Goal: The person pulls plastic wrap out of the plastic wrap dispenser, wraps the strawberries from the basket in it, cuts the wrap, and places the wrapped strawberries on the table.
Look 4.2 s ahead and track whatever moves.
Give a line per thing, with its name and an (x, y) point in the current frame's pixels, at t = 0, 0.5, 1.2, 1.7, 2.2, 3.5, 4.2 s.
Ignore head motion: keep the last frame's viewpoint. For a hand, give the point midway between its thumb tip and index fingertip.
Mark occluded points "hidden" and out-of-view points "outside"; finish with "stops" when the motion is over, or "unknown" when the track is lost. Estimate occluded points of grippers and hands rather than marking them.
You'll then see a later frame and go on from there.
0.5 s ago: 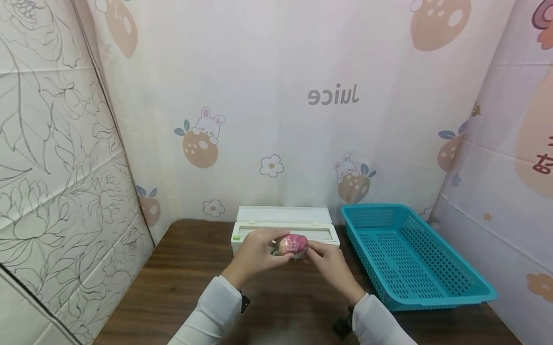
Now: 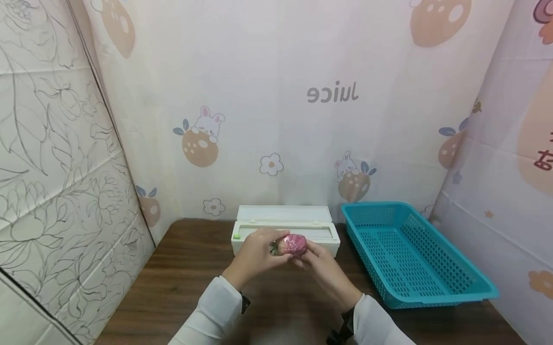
left hand: (300, 246) (302, 248) (301, 247) (300, 248) (301, 250) (276, 246) (281, 254)

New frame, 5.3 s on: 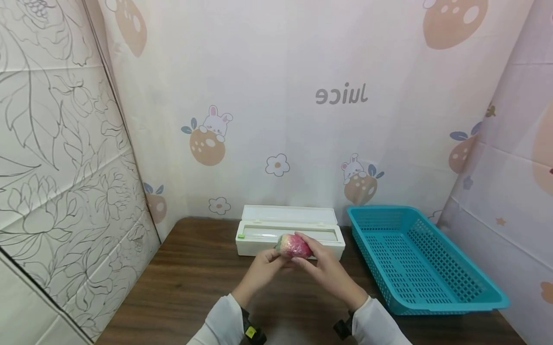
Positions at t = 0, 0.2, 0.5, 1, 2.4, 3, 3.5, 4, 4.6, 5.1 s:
plastic-wrapped strawberry: (293, 246) (293, 247) (293, 247) (296, 251) (297, 252) (292, 250) (289, 252) (291, 251) (292, 255) (291, 263)
left hand: (302, 254) (303, 252) (304, 249) (297, 242) (301, 253) (298, 249) (299, 252) (300, 252) (297, 255) (294, 264)
right hand: (302, 247) (301, 247) (301, 248) (303, 252) (305, 251) (309, 252) (304, 253) (305, 254) (304, 258) (304, 267)

